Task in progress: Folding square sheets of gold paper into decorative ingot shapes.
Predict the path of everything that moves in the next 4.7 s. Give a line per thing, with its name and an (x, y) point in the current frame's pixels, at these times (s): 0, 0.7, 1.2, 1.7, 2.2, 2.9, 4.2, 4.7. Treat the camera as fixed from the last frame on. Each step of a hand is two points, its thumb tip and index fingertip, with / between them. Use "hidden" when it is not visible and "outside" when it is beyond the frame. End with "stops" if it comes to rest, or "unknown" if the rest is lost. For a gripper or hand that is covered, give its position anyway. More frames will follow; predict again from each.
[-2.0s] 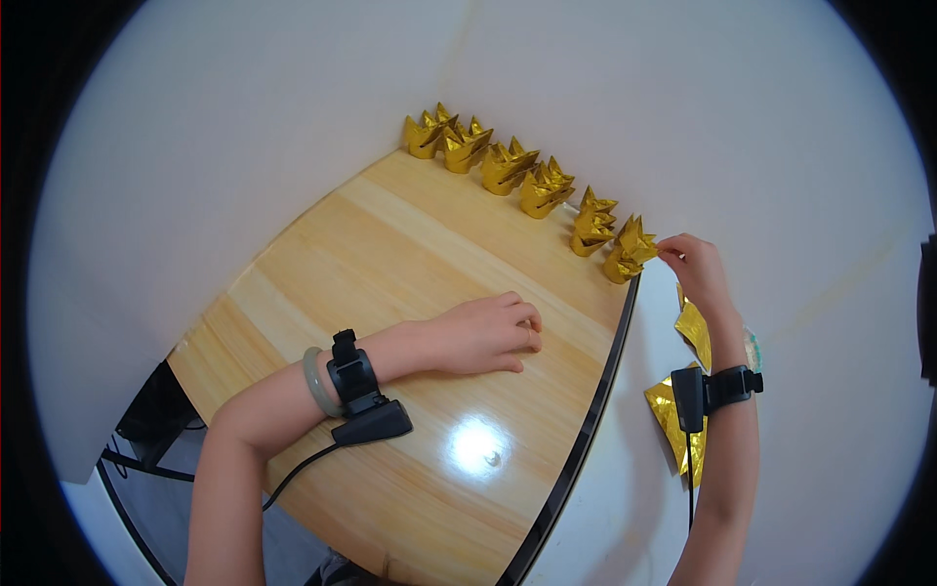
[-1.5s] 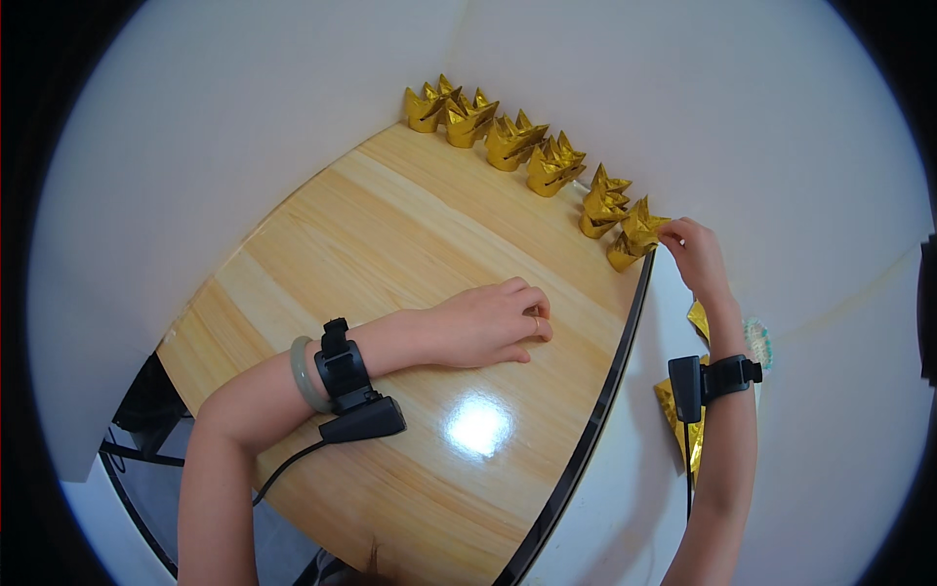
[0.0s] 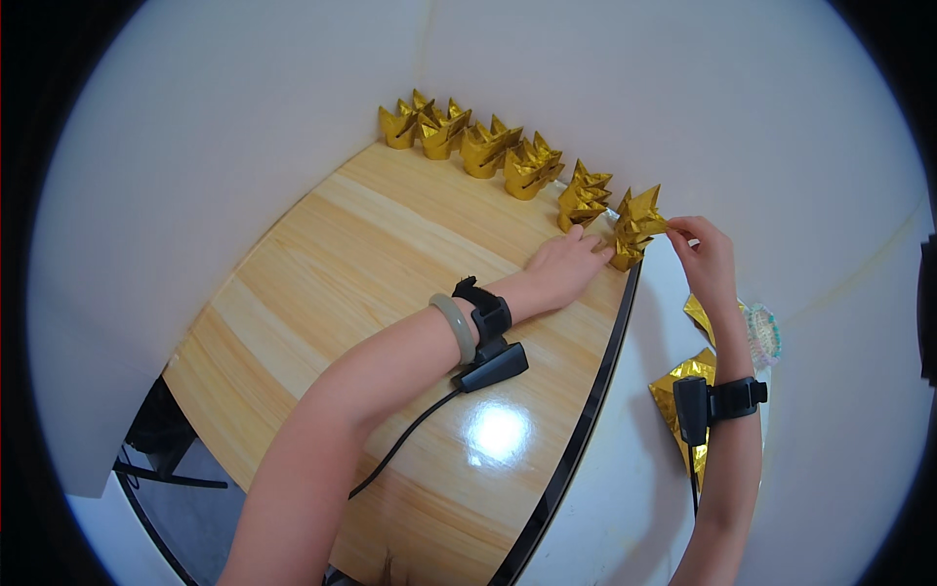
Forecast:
left hand: (583, 268)/(609, 250) (585, 257)/(596, 233) (616, 267)/(604, 227) (607, 268)/(598, 228) (560, 252)/(563, 243) (541, 229)/(548, 202) (536, 208)/(557, 203) (525, 298)/(529, 246)
right hand: (672, 231)/(672, 224) (676, 234)/(676, 226) (668, 237)/(666, 229) (659, 246)/(651, 237) (673, 276)/(667, 269) (628, 298)/(624, 284) (575, 282)/(573, 264) (694, 404)/(715, 359)

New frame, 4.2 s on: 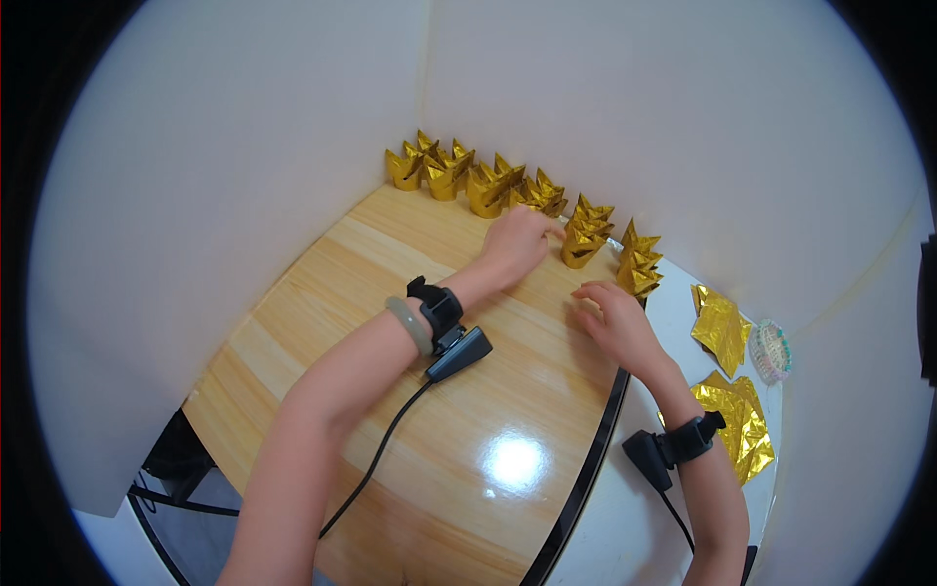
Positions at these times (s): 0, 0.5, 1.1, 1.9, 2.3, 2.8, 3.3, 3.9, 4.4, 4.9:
gold paper sheet with tan back: (726, 425) (726, 425) (718, 432) (719, 412) (739, 370) (609, 400) (535, 433) (541, 383) (539, 382) (529, 393)
left hand: (541, 243)/(562, 237) (534, 333)/(536, 281) (525, 249)/(504, 208) (519, 247)/(505, 210) (541, 242)/(543, 208) (567, 366)/(587, 332) (510, 402)/(537, 385) (515, 347)/(528, 317) (509, 394)/(538, 395) (487, 397)/(514, 411)
right hand: (582, 315)/(580, 297) (705, 426)/(724, 379) (699, 448)/(720, 403) (679, 435)/(718, 396) (744, 380)/(740, 361) (683, 375)/(649, 370) (606, 444)/(589, 410) (588, 396)/(607, 358) (542, 439)/(556, 374) (578, 427)/(570, 395)

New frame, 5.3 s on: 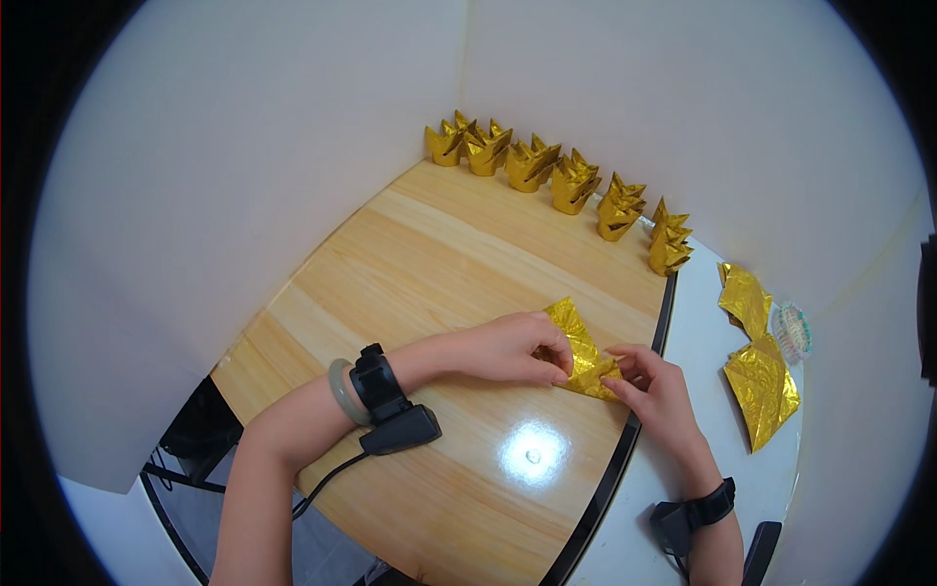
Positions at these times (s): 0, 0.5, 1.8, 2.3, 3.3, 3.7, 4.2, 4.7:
gold paper sheet with tan back: (583, 356) (582, 350) (575, 387) (579, 375) (576, 379) (566, 374) (575, 372) (577, 365)
left hand: (555, 387)/(564, 379) (542, 367)/(560, 370) (534, 389)/(561, 372) (541, 382)/(545, 371) (533, 390)/(570, 362) (530, 382)/(545, 365) (550, 380)/(545, 372) (562, 344)/(560, 337)
right hand: (604, 387)/(608, 360) (595, 404)/(594, 376) (602, 400)/(616, 375) (623, 387)/(616, 376) (596, 436)/(632, 358) (589, 405)/(594, 379) (599, 391)/(596, 374) (606, 365)/(600, 351)

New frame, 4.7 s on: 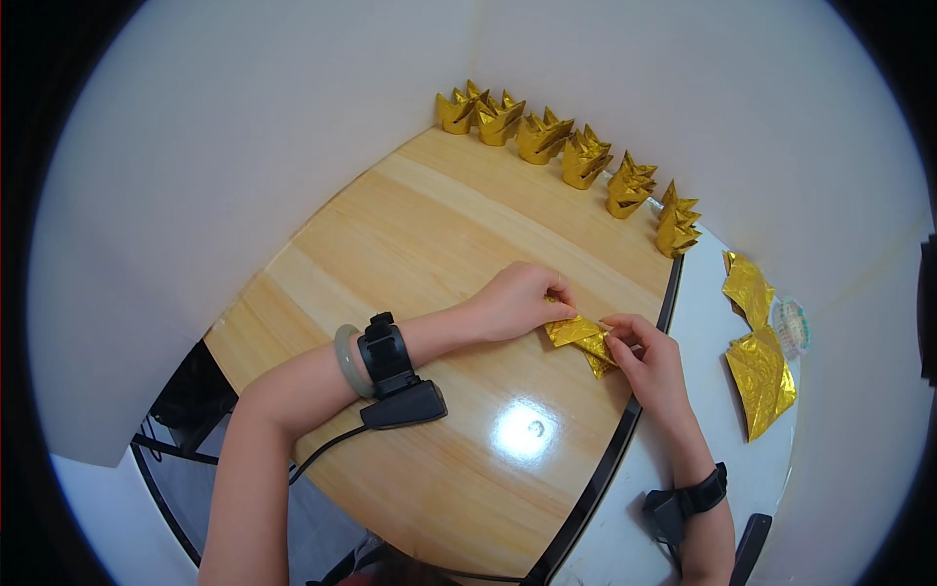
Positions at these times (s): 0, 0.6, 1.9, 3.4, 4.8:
left hand: (569, 317)/(566, 311) (562, 352)/(563, 344) (561, 382)/(586, 349) (563, 367)/(568, 336) (573, 351)/(577, 334)
right hand: (611, 342)/(605, 327) (556, 423)/(590, 332) (602, 390)/(596, 371) (596, 369)/(596, 340) (586, 361)/(608, 344)

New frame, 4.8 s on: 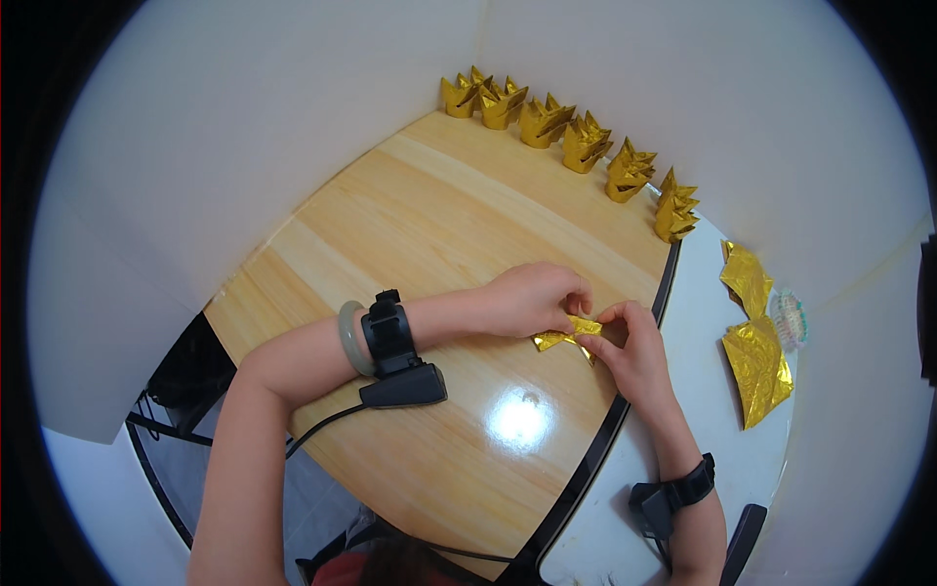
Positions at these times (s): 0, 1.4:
left hand: (569, 330)/(573, 314) (541, 344)/(558, 331)
right hand: (581, 340)/(604, 324) (607, 362)/(614, 331)

